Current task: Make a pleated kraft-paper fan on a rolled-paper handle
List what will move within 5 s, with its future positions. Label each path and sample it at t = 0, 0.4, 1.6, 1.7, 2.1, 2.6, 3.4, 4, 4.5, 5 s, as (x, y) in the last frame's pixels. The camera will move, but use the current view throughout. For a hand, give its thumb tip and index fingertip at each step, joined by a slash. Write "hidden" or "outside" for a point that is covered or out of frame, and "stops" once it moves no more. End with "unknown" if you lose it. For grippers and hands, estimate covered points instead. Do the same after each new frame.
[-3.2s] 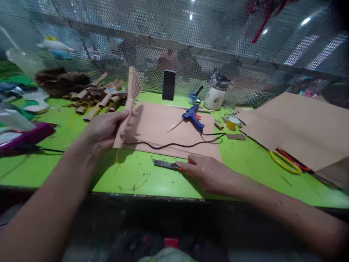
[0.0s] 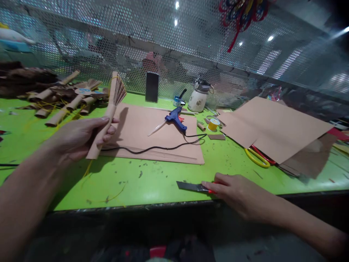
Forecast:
red-handled knife: (208, 189) (200, 184) (174, 171) (174, 170) (176, 175) (166, 173) (163, 173) (163, 165) (152, 172) (145, 170)
left hand: (109, 124)/(118, 121) (108, 124)/(115, 120) (111, 125)/(117, 122) (111, 126)/(117, 123) (113, 126)/(116, 124) (110, 125)/(114, 124) (116, 127)/(119, 125) stops
right hand: (217, 193)/(202, 185) (211, 188)/(195, 179) (186, 179)/(173, 172) (181, 174)/(172, 169) (181, 178)/(172, 175) (173, 176)/(165, 172) (171, 179)/(160, 173) (171, 171)/(162, 165) (160, 179)/(152, 173) (152, 176)/(147, 169)

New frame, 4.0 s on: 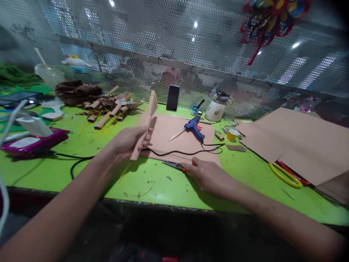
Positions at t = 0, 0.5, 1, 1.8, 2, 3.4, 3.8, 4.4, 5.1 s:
pleated kraft-paper fan with rolled handle: (148, 122) (145, 123) (145, 121) (143, 121) (143, 122) (136, 116) (107, 93) (123, 110) (130, 115)
red-handled knife: (184, 169) (175, 174) (169, 172) (165, 185) (164, 174) (176, 194) (182, 195) (171, 176) (177, 193)
left hand: (149, 130)/(152, 129) (148, 131)/(151, 130) (148, 130)/(149, 128) (144, 129)/(147, 128) (144, 130)/(148, 128) (137, 124)/(142, 122) (115, 106)/(121, 105) (126, 118)/(131, 115) (132, 122)/(137, 121)
right hand: (193, 176)/(183, 169) (183, 182)/(175, 176) (176, 178)/(170, 171) (181, 192)/(169, 185) (172, 178)/(165, 174) (188, 203)/(175, 196) (196, 202)/(179, 194) (183, 187)/(171, 178) (188, 199)/(173, 190)

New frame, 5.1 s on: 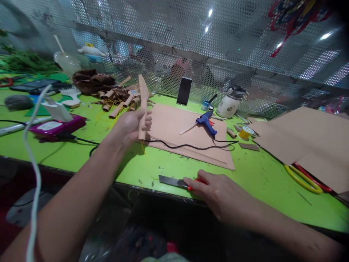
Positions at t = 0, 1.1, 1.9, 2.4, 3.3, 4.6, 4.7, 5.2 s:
pleated kraft-paper fan with rolled handle: (144, 106) (145, 108) (145, 108) (146, 108) (145, 109) (138, 104) (139, 102) (132, 88)
red-handled knife: (188, 185) (181, 193) (178, 181) (181, 189) (170, 186) (178, 166) (195, 172) (250, 168)
left hand: (145, 113)/(150, 112) (147, 115)/(151, 113) (147, 115)/(151, 113) (148, 115)/(152, 113) (147, 115)/(152, 114) (140, 111)/(145, 110) (140, 110)/(145, 109) (134, 92)/(141, 89)
right hand: (199, 191)/(184, 182) (199, 201)/(178, 189) (193, 189)/(175, 180) (196, 197)/(177, 187) (183, 192)/(168, 186) (186, 174)/(177, 166) (201, 178)/(191, 171) (256, 174)/(245, 162)

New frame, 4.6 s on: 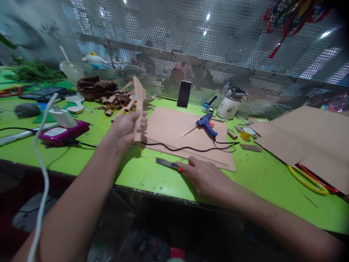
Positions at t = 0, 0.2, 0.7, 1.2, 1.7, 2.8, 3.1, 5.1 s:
pleated kraft-paper fan with rolled handle: (139, 108) (140, 106) (133, 93) (141, 98) (112, 93) (148, 119) (169, 130) (184, 147)
red-handled knife: (179, 168) (196, 174) (252, 169) (259, 168) stops
left hand: (141, 114)/(146, 113) (141, 113)/(146, 112) (135, 97)/(142, 93) (139, 107)/(146, 102) (113, 109)/(119, 104) (150, 127)/(156, 125) (171, 140)/(177, 139) unknown
right hand: (188, 176)/(179, 168) (202, 180)/(193, 173) (258, 176)/(247, 164) (225, 184)/(221, 169) (169, 186)/(170, 166) unknown

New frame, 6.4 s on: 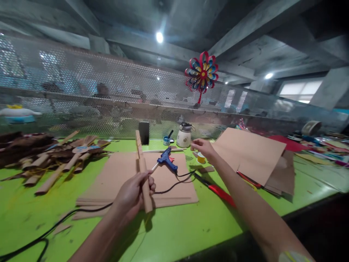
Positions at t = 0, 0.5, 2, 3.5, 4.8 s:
pleated kraft-paper fan with rolled handle: (143, 167) (148, 167) (153, 171) (155, 167) (141, 170)
short kraft-paper tube: (195, 151) (175, 167) (168, 181) stops
left hand: (150, 173)/(152, 173) (156, 175)/(157, 175) (172, 184)/(165, 184) (170, 183)/(165, 180) (150, 173)/(153, 172)
right hand: (191, 144)/(191, 144) (178, 167)/(174, 160) (170, 184)/(166, 168) (171, 184)/(170, 189) (165, 188)/(165, 184)

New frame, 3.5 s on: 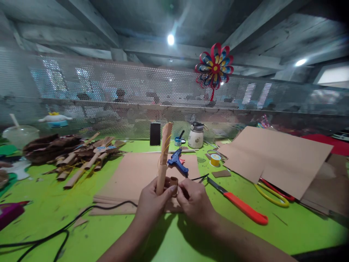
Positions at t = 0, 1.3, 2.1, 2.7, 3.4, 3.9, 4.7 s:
pleated kraft-paper fan with rolled handle: (162, 169) (149, 171) (118, 157) (130, 163) (126, 161) (131, 140) (124, 139)
short kraft-paper tube: (173, 186) (176, 186) (171, 195) (169, 203) (173, 193) (170, 201) (183, 195)
left hand: (179, 187)/(173, 184) (158, 175)/(162, 174) (136, 163)/(141, 164) (140, 164)/(144, 166) (137, 163)/(143, 165) (140, 139)/(147, 145) (134, 140)/(139, 143)
right hand: (180, 188)/(178, 194) (173, 192)/(174, 188) (170, 202)/(172, 199) (169, 207)/(169, 203) (170, 203)/(172, 195) (168, 212)/(165, 203) (166, 205)/(171, 205)

